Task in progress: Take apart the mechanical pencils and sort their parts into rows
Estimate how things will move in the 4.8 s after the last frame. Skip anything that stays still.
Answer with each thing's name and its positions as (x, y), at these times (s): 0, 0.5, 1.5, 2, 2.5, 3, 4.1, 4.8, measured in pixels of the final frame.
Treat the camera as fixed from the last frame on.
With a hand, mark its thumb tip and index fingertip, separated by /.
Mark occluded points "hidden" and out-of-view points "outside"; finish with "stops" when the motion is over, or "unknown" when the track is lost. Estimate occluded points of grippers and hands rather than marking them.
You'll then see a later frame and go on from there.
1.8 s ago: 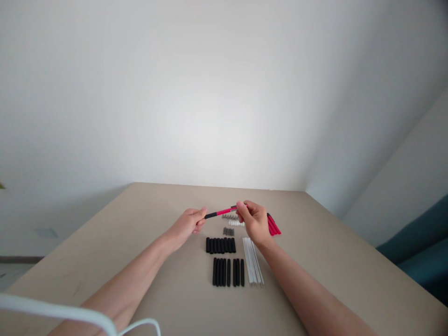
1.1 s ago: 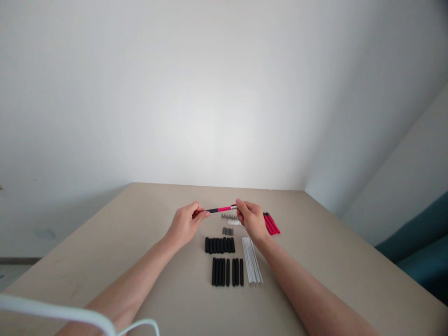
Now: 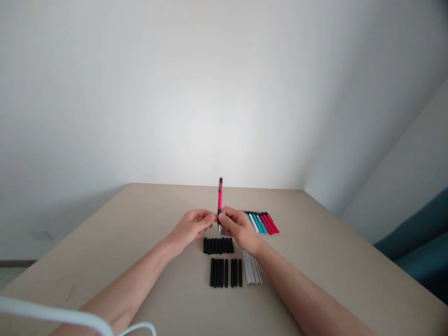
pink pencil barrel with clip: (221, 194) (195, 200) (190, 209) (182, 206) (182, 206) (182, 206) (182, 206) (197, 211)
silver cone tip: (220, 229) hidden hidden (221, 209) (234, 206) (239, 208) (241, 216) hidden
black rubber grip sleeve: (220, 216) (211, 216) (213, 212) (206, 208) (206, 208) (205, 208) (205, 208) (217, 221)
left hand: (216, 216)/(217, 225) (206, 207)/(204, 211) (203, 203)/(200, 218) (198, 201)/(193, 215) (198, 200)/(193, 216) (197, 200)/(191, 215) (197, 200)/(191, 215) (213, 211)/(210, 223)
right hand: (219, 214)/(220, 226) (214, 219)/(215, 238) (222, 213)/(219, 218) (225, 212)/(220, 211) (236, 206)/(233, 206) (243, 208)/(238, 208) (246, 215)/(236, 207) (216, 221)/(216, 234)

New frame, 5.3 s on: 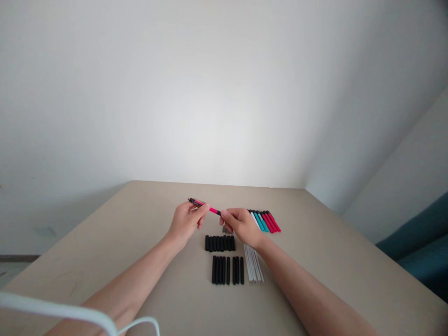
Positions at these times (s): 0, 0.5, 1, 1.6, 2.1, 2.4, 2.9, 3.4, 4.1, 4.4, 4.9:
pink pencil barrel with clip: (202, 205) (200, 205) (183, 197) (202, 212) (202, 214) (201, 214) (202, 215) (202, 215) (202, 215) (203, 215) (205, 208)
black rubber grip sleeve: (221, 214) (218, 212) (222, 211) (226, 210) (229, 216) (236, 226) (237, 242) stops
black inner tube: hidden hidden (204, 201) (208, 231) (207, 232) (207, 233) (207, 234) (207, 233) (207, 233) (208, 233) (220, 219)
thin white refill tube: hidden hidden (213, 202) (213, 242) (210, 243) (211, 243) (210, 244) (210, 245) (210, 245) (211, 245) hidden
left hand: (210, 204)/(207, 212) (207, 202)/(201, 213) (191, 192)/(186, 202) (210, 206)/(214, 210) (209, 207)/(214, 212) (209, 207)/(213, 213) (210, 209)/(213, 215) (210, 209)/(213, 215) (210, 209)/(213, 215) (210, 209)/(213, 215) (214, 210)/(216, 214)
right hand: (221, 210)/(221, 227) (219, 214)/(218, 226) (225, 211)/(220, 216) (227, 207)/(224, 213) (229, 214)/(224, 212) (235, 222)/(235, 222) (235, 234)/(240, 238) (246, 236)/(239, 239) (239, 227)/(235, 229) (234, 229)/(234, 234) (219, 217)/(223, 236)

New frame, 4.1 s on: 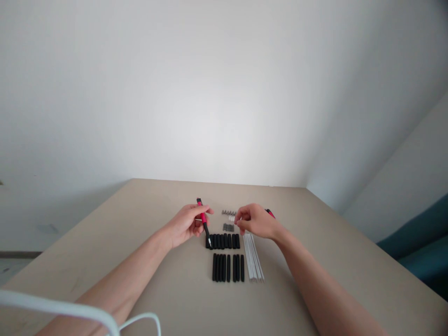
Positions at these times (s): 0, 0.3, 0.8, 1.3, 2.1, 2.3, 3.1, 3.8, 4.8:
pink pencil barrel with clip: (202, 213) (203, 213) (204, 206) (201, 203) (210, 217) (209, 218) (207, 221) stops
black inner tube: (207, 231) (208, 231) (220, 217) (218, 212) (218, 217) stops
left hand: (210, 207)/(213, 213) (210, 207)/(213, 213) (214, 208)/(216, 212) (213, 204)/(213, 208) (217, 218)/(219, 221) (217, 221)/(215, 231) (218, 224)/(217, 225) (216, 220)/(216, 230) (216, 221)/(215, 230)
right hand: (239, 225)/(235, 227) (234, 227)/(234, 232) (219, 215)/(223, 234) (221, 213)/(224, 230) (221, 215)/(222, 227) (221, 217)/(222, 226) (222, 214)/(228, 227) (224, 216)/(224, 220) (223, 215)/(226, 226)

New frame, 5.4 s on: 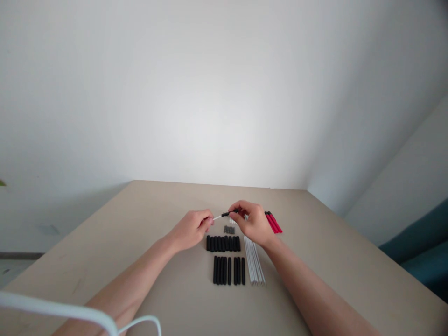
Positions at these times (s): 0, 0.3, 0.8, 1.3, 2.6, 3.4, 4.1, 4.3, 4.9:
black inner tube: (229, 213) (224, 218) (228, 215) (219, 250) (211, 272) stops
thin white refill tube: (216, 217) (213, 221) (217, 216) (211, 208) (211, 208) (215, 216) stops
small metal spring: hidden hidden hidden hidden hidden (233, 213) (237, 226) (236, 231) (232, 229)
left hand: (213, 219)/(214, 229) (219, 223)/(219, 226) (217, 219)/(217, 229) (210, 212)/(207, 222) (209, 212)/(209, 221) (213, 217)/(214, 227) (214, 218)/(210, 231) (214, 219)/(211, 232) (217, 220)/(218, 230)
right hand: (232, 214)/(230, 215) (228, 218)/(224, 217) (231, 215)/(228, 215) (218, 254)/(209, 261) (221, 251)/(208, 261) (234, 212)/(233, 217) (241, 226)/(238, 225) (242, 229)/(239, 229) (237, 228)/(234, 229)

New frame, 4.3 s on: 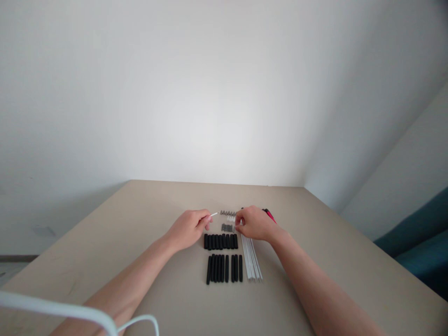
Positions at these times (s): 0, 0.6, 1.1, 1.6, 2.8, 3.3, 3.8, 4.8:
thin white refill tube: (213, 215) (214, 216) (214, 218) (215, 218) (237, 240) (265, 251) (262, 257) (256, 257)
left hand: (211, 217)/(209, 230) (214, 219)/(216, 228) (214, 219)/(217, 228) (215, 220)/(214, 232) (218, 222)/(220, 214) (213, 217)/(217, 221) (213, 217)/(216, 220) (212, 221)/(213, 228)
right hand: (239, 226)/(237, 226) (235, 226)/(232, 227) (232, 226)/(230, 227) (228, 222)/(226, 222) (234, 238)/(230, 234) (266, 247)/(269, 253) (260, 249)/(266, 258) (255, 242)/(258, 248)

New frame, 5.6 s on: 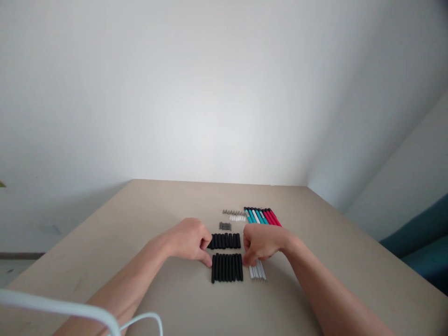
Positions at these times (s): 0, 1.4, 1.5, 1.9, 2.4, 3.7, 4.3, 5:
pink pencil barrel with clip: hidden (239, 187) (243, 188) (215, 208) (213, 206) (213, 210) (223, 231) (212, 211)
small white plastic piece: hidden hidden hidden hidden hidden (236, 203) (222, 207) (227, 210)
left hand: (211, 265)/(198, 255) (200, 203)/(197, 187) (202, 203)/(199, 188) (212, 210)/(216, 208) (208, 206)/(212, 205) (209, 208)/(212, 210) (221, 221)/(229, 212) (210, 207)/(214, 201)
right hand: (249, 265)/(253, 265) (246, 194)/(245, 195) (248, 193)/(248, 193) (226, 206)/(225, 212) (228, 207)/(227, 211) (238, 198)/(237, 199) (225, 206)/(221, 204) (230, 209)/(227, 209)

